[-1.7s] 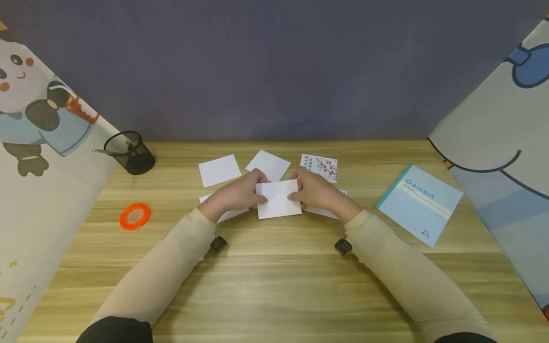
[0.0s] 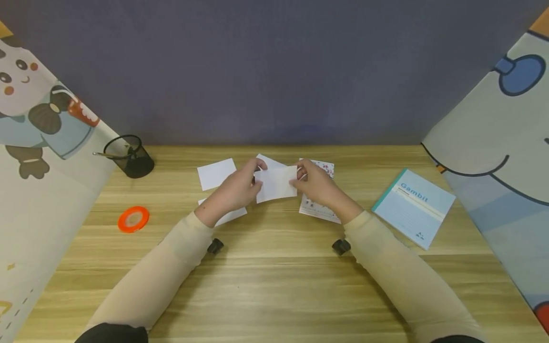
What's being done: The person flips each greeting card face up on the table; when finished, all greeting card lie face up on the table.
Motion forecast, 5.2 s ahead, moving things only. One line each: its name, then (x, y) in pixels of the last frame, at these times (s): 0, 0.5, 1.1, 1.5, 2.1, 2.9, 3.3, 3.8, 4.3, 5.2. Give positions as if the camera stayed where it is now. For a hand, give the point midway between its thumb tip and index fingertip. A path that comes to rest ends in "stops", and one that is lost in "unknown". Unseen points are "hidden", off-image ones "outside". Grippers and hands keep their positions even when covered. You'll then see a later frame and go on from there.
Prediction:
white greeting card with blossom print: (276, 184) (278, 179) (279, 170) (280, 169) (283, 174) (282, 179) (281, 178) (280, 178) (279, 180) (275, 198)
left hand: (266, 175) (268, 173) (267, 172) (267, 174) (268, 182) (270, 191) (280, 187) (264, 167) (262, 172) (261, 190)
right hand: (295, 173) (296, 169) (299, 168) (298, 165) (297, 167) (301, 172) (300, 169) (301, 168) (300, 172) (291, 189)

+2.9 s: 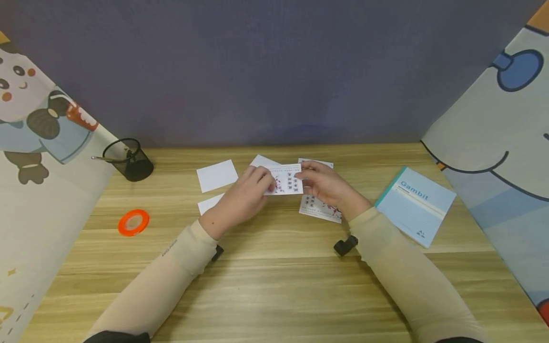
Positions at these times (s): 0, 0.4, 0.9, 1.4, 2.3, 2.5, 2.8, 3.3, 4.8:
white greeting card with blossom print: (281, 179) (280, 179) (279, 179) (279, 181) (274, 198) (274, 200) stops
left hand: (269, 192) (279, 187) (263, 167) (261, 173) (260, 191) (260, 192) (258, 194) (258, 197) (259, 186)
right hand: (300, 172) (299, 170) (300, 168) (299, 173) (291, 189) (290, 192) (289, 193) (289, 195) (287, 186)

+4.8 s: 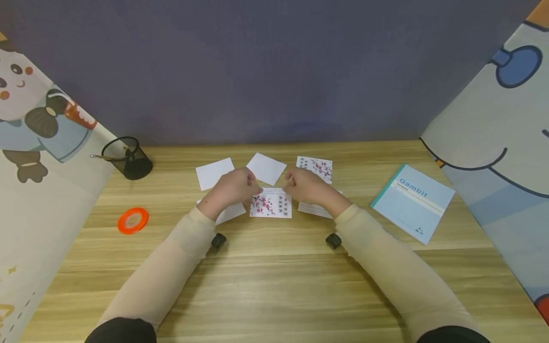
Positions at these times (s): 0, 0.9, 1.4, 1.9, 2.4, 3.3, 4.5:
white greeting card with blossom print: (266, 169) (266, 169) (266, 166) (266, 165) (264, 165) (264, 163) (270, 157)
left hand: (258, 184) (260, 163) (259, 165) (258, 170) (254, 168) (249, 165) (248, 162)
right hand: (286, 184) (286, 164) (284, 165) (282, 175) (281, 177) (281, 176) (285, 152)

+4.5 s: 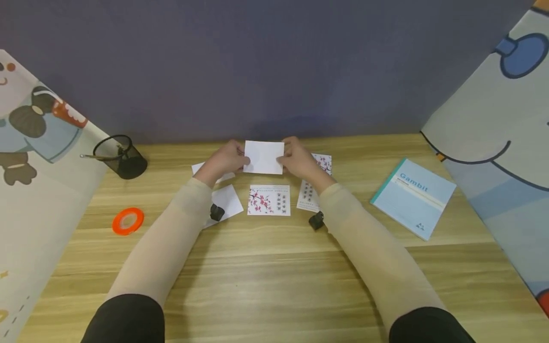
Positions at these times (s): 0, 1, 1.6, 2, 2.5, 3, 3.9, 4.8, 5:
white greeting card with blossom print: (263, 157) (273, 147) (273, 139) (276, 138) (280, 140) (280, 145) (274, 159) (272, 152) (271, 154)
left hand: (244, 160) (254, 150) (254, 148) (255, 148) (258, 148) (256, 151) (254, 157) (250, 141) (253, 146)
right hand: (282, 148) (292, 141) (292, 141) (293, 140) (298, 132) (298, 134) (290, 152) (291, 148) (291, 148)

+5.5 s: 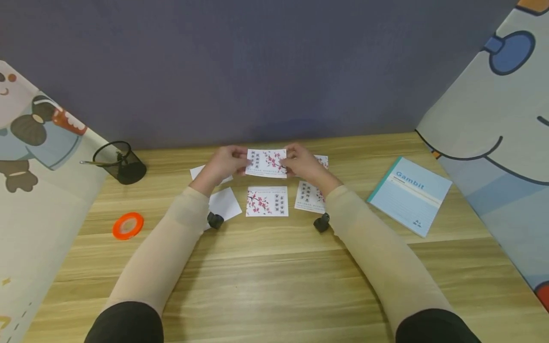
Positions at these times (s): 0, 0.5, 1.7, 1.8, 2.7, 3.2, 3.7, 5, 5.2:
left hand: (251, 157) (249, 162) (250, 161) (249, 160) (251, 162) (252, 162) (252, 162) (219, 156) (206, 155)
right hand: (284, 155) (281, 157) (281, 156) (281, 156) (281, 159) (280, 160) (280, 160) (250, 156) (245, 156)

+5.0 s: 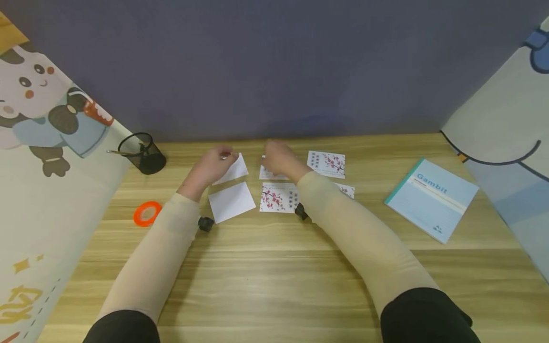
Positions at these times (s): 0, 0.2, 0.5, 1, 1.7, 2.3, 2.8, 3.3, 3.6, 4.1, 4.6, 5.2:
plain white greeting card: (232, 202) (232, 202) (232, 202) (232, 202) (234, 203) (233, 204) (233, 204) (232, 203) (232, 202) (231, 199) (231, 195) (234, 186)
left hand: (235, 151) (222, 149) (212, 151) (214, 192) (219, 209) (218, 209) (218, 209) (216, 206) (216, 202) (216, 197) (215, 191) (218, 180)
right hand: (265, 152) (261, 152) (256, 153) (246, 176) (242, 196) (242, 195) (243, 196) (242, 194) (241, 190) (242, 183) (240, 182) (245, 173)

